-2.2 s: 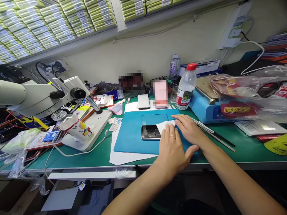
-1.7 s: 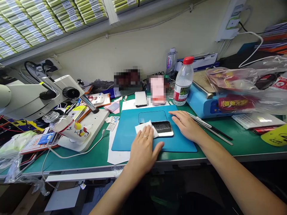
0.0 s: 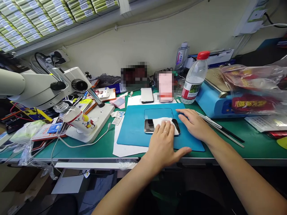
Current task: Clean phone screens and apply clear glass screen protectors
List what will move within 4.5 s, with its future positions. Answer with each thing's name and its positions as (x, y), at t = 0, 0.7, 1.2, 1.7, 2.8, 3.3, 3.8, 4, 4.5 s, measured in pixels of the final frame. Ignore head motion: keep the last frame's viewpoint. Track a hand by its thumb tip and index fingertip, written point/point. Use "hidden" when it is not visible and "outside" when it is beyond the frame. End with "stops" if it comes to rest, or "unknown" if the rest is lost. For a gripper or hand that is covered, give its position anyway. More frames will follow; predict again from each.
white cleaning wipe: (165, 125) (171, 127) (151, 122) (145, 129) (153, 122) (145, 128) (170, 124) (162, 123) (144, 127)
left hand: (193, 149)/(173, 123) (201, 146)/(180, 124) (167, 133)/(158, 120) (153, 143)/(148, 128) (170, 132)/(160, 120) (162, 143)/(154, 127) (196, 137)/(179, 121) (181, 135)/(169, 121) (155, 141)/(151, 126)
right hand: (179, 114)/(174, 111) (179, 115)/(173, 111) (179, 114)/(175, 111) (179, 115)/(174, 111) (179, 115)/(174, 111) (180, 114)/(173, 111) (181, 115)/(174, 111) (179, 117)/(175, 114) (173, 133)/(168, 119)

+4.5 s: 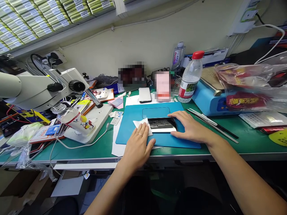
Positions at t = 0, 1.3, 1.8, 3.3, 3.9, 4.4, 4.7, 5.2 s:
white cleaning wipe: (143, 126) (166, 125) (140, 129) (165, 126) (142, 126) (143, 122) (150, 122) (164, 124)
left hand: (154, 139)/(149, 125) (190, 142)/(177, 126) (152, 140)/(146, 127) (191, 139)/(176, 125) (150, 135)/(146, 125) (153, 130)/(148, 120) (167, 130)/(157, 119) (188, 136)/(174, 122)

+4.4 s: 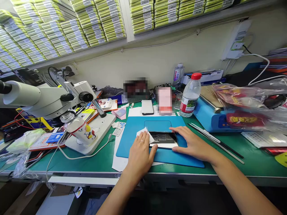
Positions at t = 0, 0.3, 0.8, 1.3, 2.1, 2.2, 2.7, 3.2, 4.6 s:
white cleaning wipe: (145, 135) (152, 135) (166, 138) (148, 142) (143, 144) (143, 141) (156, 135) (147, 138) (147, 141)
left hand: (155, 144)/(150, 133) (169, 145)/(159, 132) (190, 153)/(175, 137) (160, 154)/(156, 141) (155, 158)/(148, 142) (156, 153)/(148, 139) (174, 145)/(163, 132) (158, 150)/(153, 137) (159, 153)/(155, 141)

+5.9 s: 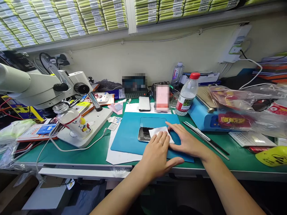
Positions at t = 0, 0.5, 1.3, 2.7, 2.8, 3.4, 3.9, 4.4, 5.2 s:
white cleaning wipe: (161, 134) (142, 136) (162, 131) (162, 136) (160, 139) (141, 132) (162, 133) (137, 136) (162, 136)
left hand: (185, 159)/(170, 135) (153, 151)/(149, 135) (187, 145)/(168, 127) (185, 153)/(171, 134) (182, 158)/(169, 137) (150, 140)/(146, 129) (179, 147)/(170, 131) (144, 147)/(143, 134) (181, 151)/(170, 133)
right hand: (167, 142)/(164, 122) (166, 142)/(162, 123) (182, 133)/(165, 123) (179, 132)/(164, 123) (180, 133)/(163, 123) (179, 132)/(163, 123) (180, 131)/(164, 123) (180, 132)/(163, 124) (184, 129)/(165, 120)

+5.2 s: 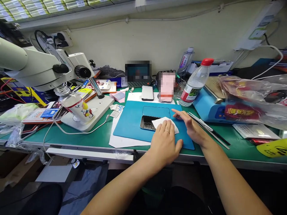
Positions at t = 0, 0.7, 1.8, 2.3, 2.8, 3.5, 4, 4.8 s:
white cleaning wipe: (165, 125) (141, 124) (164, 130) (143, 126) (142, 120) (166, 124) (140, 125) (165, 123)
left hand: (184, 140)/(173, 123) (156, 135)/(148, 120) (190, 152)/(173, 129) (154, 144)/(148, 125) (153, 133)/(147, 117) (186, 140)/(175, 124) (149, 134)/(145, 122) (187, 138)/(173, 121)
right hand: (190, 118)/(170, 109) (185, 119)/(167, 112) (188, 116)/(173, 107) (183, 117)/(171, 108) (167, 127)/(168, 111) (168, 132)/(166, 111) (167, 137)/(166, 111) (182, 123)/(169, 111)

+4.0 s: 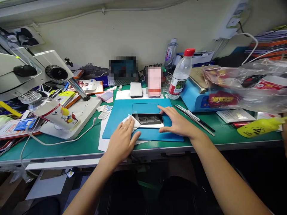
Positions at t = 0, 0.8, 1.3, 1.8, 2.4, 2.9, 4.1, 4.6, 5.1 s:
white cleaning wipe: (130, 123) (155, 118) (134, 124) (154, 116) (134, 122) (149, 117) (157, 118) (136, 124) (155, 117)
left hand: (140, 132)/(136, 120) (177, 130)/(163, 115) (144, 135)/(139, 122) (171, 126)/(159, 113) (144, 133)/(138, 121) (168, 125)/(155, 113) (181, 131)/(164, 115) (144, 135)/(139, 122) (174, 128)/(161, 114)
right hand: (158, 132)/(155, 106) (170, 116)/(158, 106) (170, 114)/(157, 107) (174, 111)/(158, 106) (157, 130)/(156, 108) (158, 126)/(155, 108) (159, 125)/(156, 106) (159, 127)/(156, 108) (158, 127)/(155, 106)

